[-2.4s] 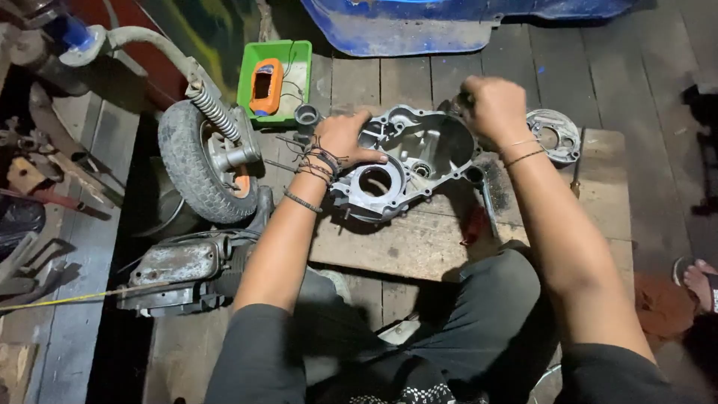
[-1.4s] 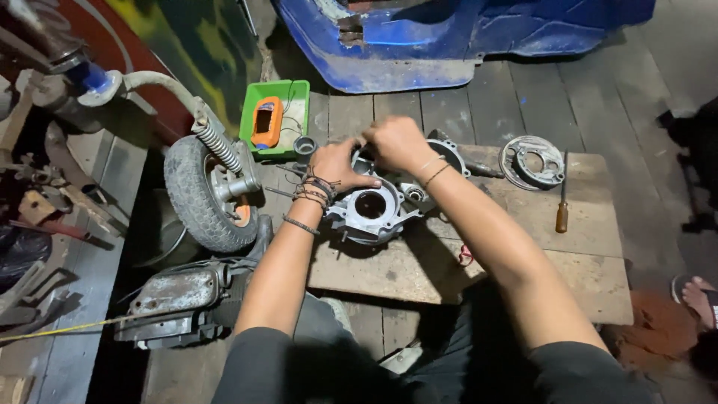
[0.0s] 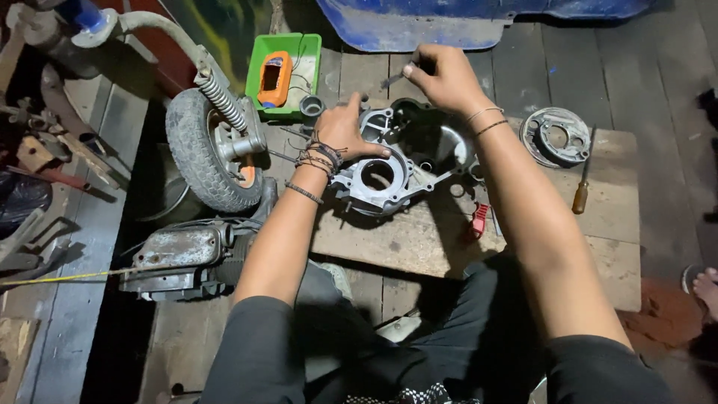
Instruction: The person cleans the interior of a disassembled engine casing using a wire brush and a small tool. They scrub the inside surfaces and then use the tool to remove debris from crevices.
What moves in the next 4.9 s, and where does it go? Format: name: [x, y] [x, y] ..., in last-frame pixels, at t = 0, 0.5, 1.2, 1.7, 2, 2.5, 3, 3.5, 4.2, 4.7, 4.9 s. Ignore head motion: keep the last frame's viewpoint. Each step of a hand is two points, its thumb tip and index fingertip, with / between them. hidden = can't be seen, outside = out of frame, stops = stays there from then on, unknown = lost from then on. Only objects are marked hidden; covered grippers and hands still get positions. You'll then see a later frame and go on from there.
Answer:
small wire brush: [399, 76] [388, 92] hidden hidden hidden [398, 76] [368, 113] [371, 97] [377, 93] stops
left hand: [392, 155]/[361, 103] [394, 155]/[366, 95] [374, 158]/[350, 99] [344, 161]/[341, 130] [344, 197]/[338, 142] [354, 185]/[342, 136] stops
right hand: [404, 67]/[416, 76] [392, 83]/[399, 90] [412, 89]/[424, 93] [407, 95]/[415, 92] [409, 93]/[415, 91] [406, 72]/[414, 72] [375, 122]/[378, 116] [370, 109]/[374, 98] [376, 82]/[382, 81] [374, 127]/[384, 117] [375, 128]/[381, 121]

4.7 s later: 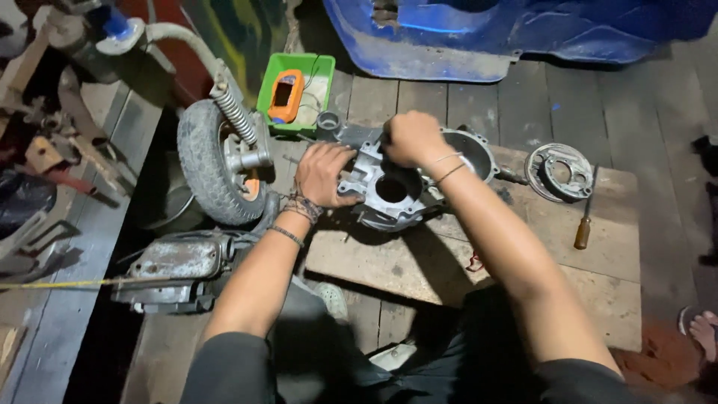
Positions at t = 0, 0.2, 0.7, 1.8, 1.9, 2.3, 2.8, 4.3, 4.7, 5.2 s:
small wire brush: [398, 118] [399, 118] [401, 118] [400, 126] [396, 127] [401, 125] [406, 122] [417, 105] [407, 118] [409, 126]
right hand: [387, 151]/[397, 141] [388, 151]/[393, 144] [408, 107]/[410, 120] [401, 119]/[411, 117] [399, 128]/[405, 122] [400, 120]/[402, 111] [408, 119]/[414, 118] [424, 95]/[438, 108] [414, 115]/[425, 119] [412, 132]/[399, 114]

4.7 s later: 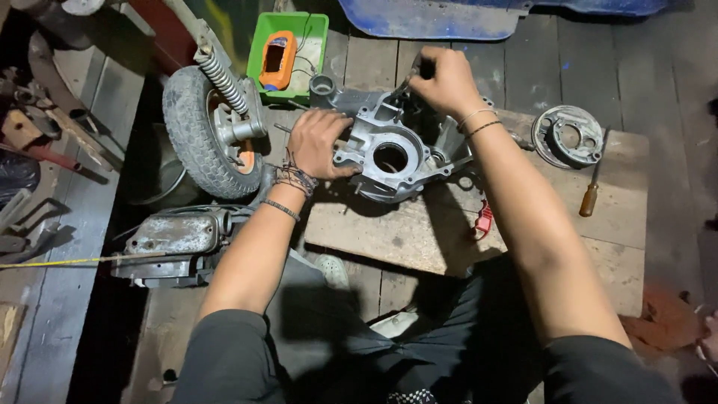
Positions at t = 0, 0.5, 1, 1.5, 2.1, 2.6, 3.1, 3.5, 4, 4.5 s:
small wire brush: [407, 81] [409, 90] [407, 146] [398, 151] [390, 159] [376, 149] hidden hidden hidden [370, 149]
right hand: [414, 77]/[426, 81] [412, 96]/[398, 76] [414, 156]/[422, 149] [403, 161]/[410, 158] [393, 173]/[394, 166] [377, 155]/[378, 151] [390, 147]/[392, 142] [391, 152]/[391, 150] [383, 155]/[385, 153] [382, 149]/[379, 150]

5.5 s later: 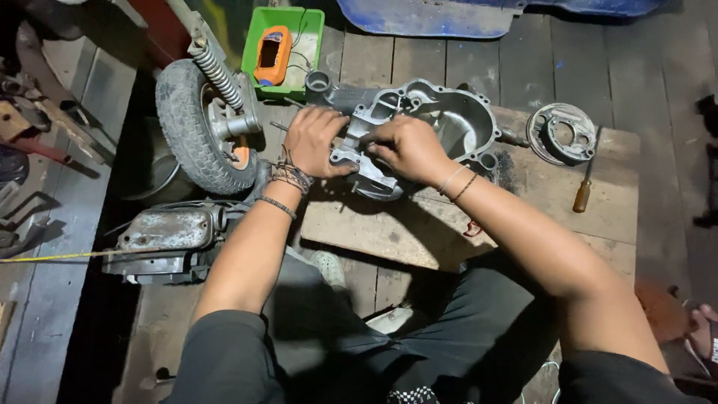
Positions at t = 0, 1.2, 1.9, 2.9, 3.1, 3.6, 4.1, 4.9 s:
silver aluminium engine casing half: [404, 138] [406, 137] [408, 137] [406, 137] [406, 137] [398, 145] [395, 148] [388, 145]
small wire brush: [363, 145] [352, 102] [363, 96] [473, 66] [487, 64] [484, 74] [485, 76] [474, 81]
left hand: [360, 171]/[348, 121] [358, 171]/[337, 115] [358, 170]/[338, 115] [357, 168]/[339, 112] [357, 171]/[340, 114] [350, 186]/[339, 131] [345, 191]/[333, 133] [350, 173]/[326, 184]
right hand: [368, 148]/[370, 143] [353, 105]/[356, 102] [366, 96]/[368, 96] [468, 60]/[474, 71] [484, 60]/[499, 73] [481, 73]/[493, 87] [482, 73]/[488, 90] [472, 79]/[476, 92]

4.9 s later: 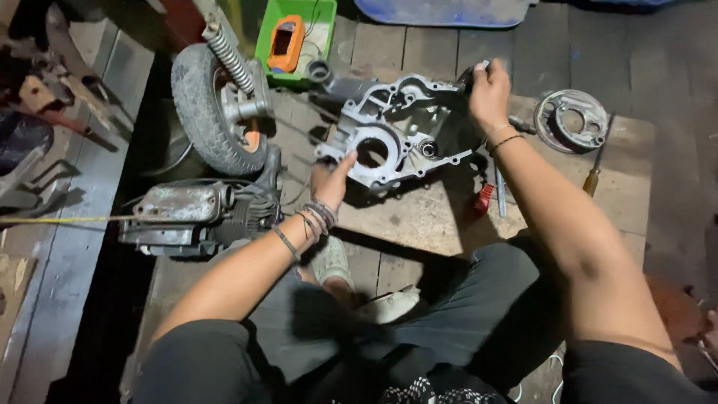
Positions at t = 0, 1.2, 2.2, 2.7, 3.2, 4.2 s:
silver aluminium engine casing half: [394, 129] [369, 163] [371, 160] [381, 168] [361, 157] [358, 152]
small wire brush: [484, 66] [427, 189] [442, 99] [454, 85] [444, 68] [437, 64]
left hand: [354, 153]/[332, 167] [352, 107]/[334, 84] [358, 92]/[346, 61] [402, 111]/[371, 80] [360, 99]/[342, 78] [350, 94]/[336, 78]
right hand: [481, 64]/[485, 78] [426, 187]/[429, 201] [439, 106]/[445, 113] [455, 88]/[463, 87] [451, 64]/[460, 68] [444, 67]/[450, 55]

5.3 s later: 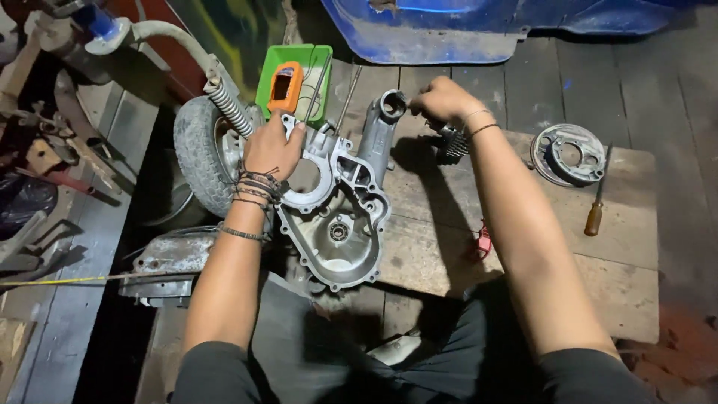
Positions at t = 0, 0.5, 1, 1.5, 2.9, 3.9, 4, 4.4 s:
small wire brush: [408, 107] [430, 72] [417, 102] [410, 103] [398, 98] [406, 108] hidden hidden
left hand: [300, 125]/[285, 119] [301, 126]/[285, 118] [303, 128]/[285, 118] [316, 131]/[303, 123] [313, 130]/[297, 122] [316, 131]/[302, 123] [315, 128]/[300, 121] [323, 133]/[309, 125]
right hand: [415, 105]/[417, 113] [425, 73]/[427, 85] [421, 94]/[425, 101] [408, 100]/[422, 105] [399, 93]/[406, 95] [414, 100]/[423, 105] [415, 104]/[425, 107] [413, 116]/[417, 120]

